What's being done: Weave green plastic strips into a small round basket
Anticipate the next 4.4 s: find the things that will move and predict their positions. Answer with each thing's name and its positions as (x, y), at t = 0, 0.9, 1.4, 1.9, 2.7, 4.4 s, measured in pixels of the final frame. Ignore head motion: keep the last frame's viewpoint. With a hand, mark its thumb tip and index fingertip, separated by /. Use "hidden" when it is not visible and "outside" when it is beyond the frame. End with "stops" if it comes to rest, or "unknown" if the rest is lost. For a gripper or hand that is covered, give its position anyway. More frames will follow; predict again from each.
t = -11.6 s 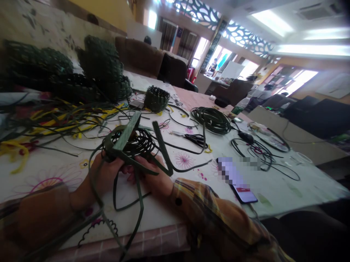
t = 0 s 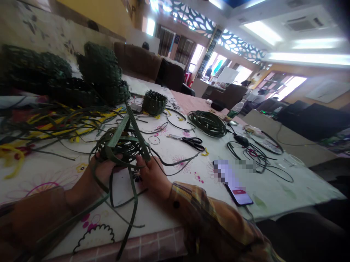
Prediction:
partly woven green basket with loose strips: (121, 147) (121, 142) (114, 139) (117, 134) (105, 130) (126, 146)
right hand: (137, 155)/(138, 170) (134, 153)/(134, 166) (133, 158)/(132, 160) (133, 156)/(130, 153) (130, 156)/(133, 153) (135, 163)/(135, 163)

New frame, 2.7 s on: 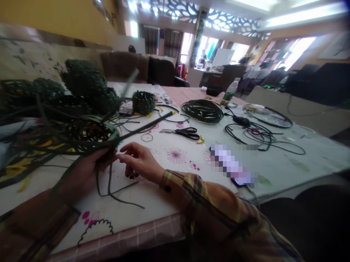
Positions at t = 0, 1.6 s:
partly woven green basket with loose strips: (92, 137) (114, 148)
left hand: (109, 149)/(111, 143) (113, 159)/(112, 148)
right hand: (116, 156)/(121, 154) (125, 162)/(127, 163)

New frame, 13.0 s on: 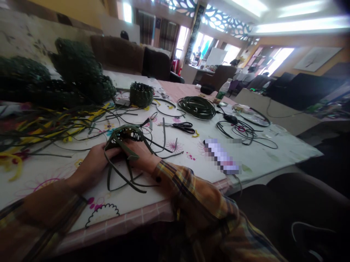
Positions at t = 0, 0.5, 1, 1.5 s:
partly woven green basket with loose strips: (127, 139) (123, 138) (120, 134) (106, 127)
left hand: (128, 149)/(126, 149) (124, 152)/(122, 149) (120, 146)/(119, 141) (103, 137)/(101, 139)

